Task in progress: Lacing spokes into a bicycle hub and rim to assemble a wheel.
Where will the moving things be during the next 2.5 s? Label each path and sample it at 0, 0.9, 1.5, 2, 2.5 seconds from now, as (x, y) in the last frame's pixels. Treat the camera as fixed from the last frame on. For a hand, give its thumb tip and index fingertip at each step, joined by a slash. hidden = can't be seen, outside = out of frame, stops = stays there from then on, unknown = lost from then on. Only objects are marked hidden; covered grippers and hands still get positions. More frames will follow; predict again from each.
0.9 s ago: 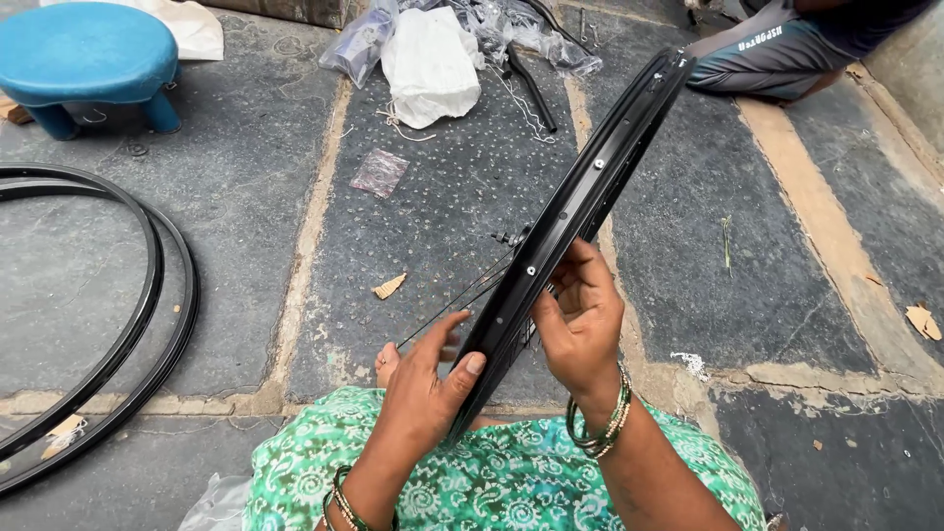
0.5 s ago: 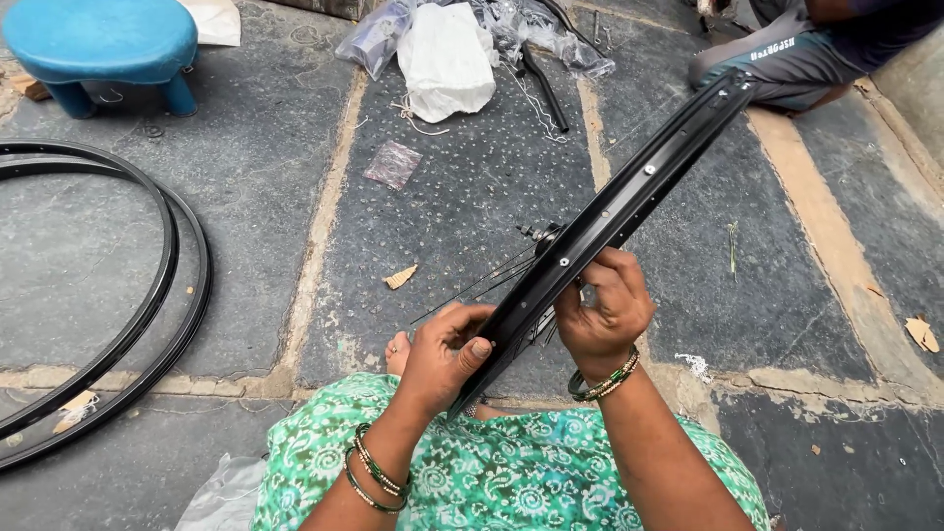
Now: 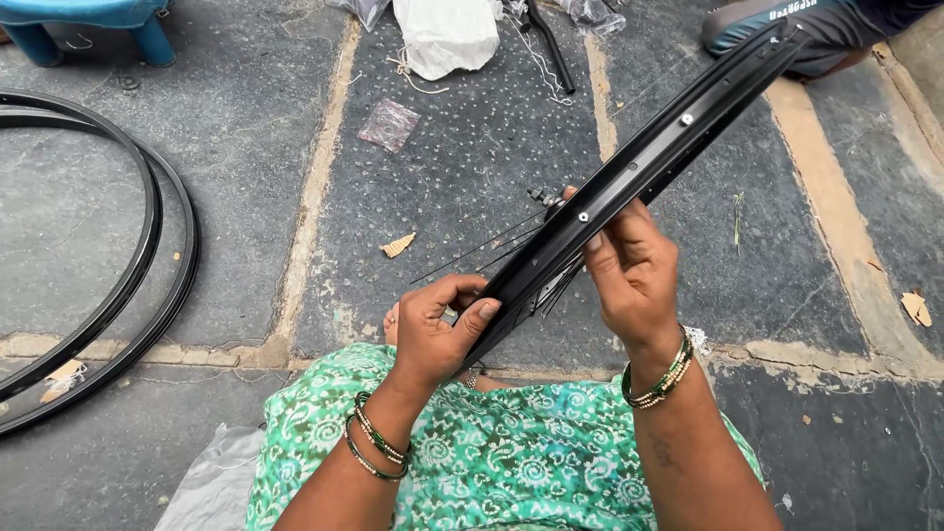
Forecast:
black bicycle wheel with hub and partly laced spokes: (615, 195) (624, 199) (618, 194) (630, 190) (638, 208)
left hand: (498, 306)/(489, 287) (512, 326)/(514, 311) (548, 318)/(559, 283) (558, 313)/(563, 275) (569, 259)/(580, 235)
right hand: (584, 225)/(592, 203) (557, 307)/(558, 285) (569, 264)/(563, 252) (682, 304)/(695, 279) (667, 291)/(665, 282)

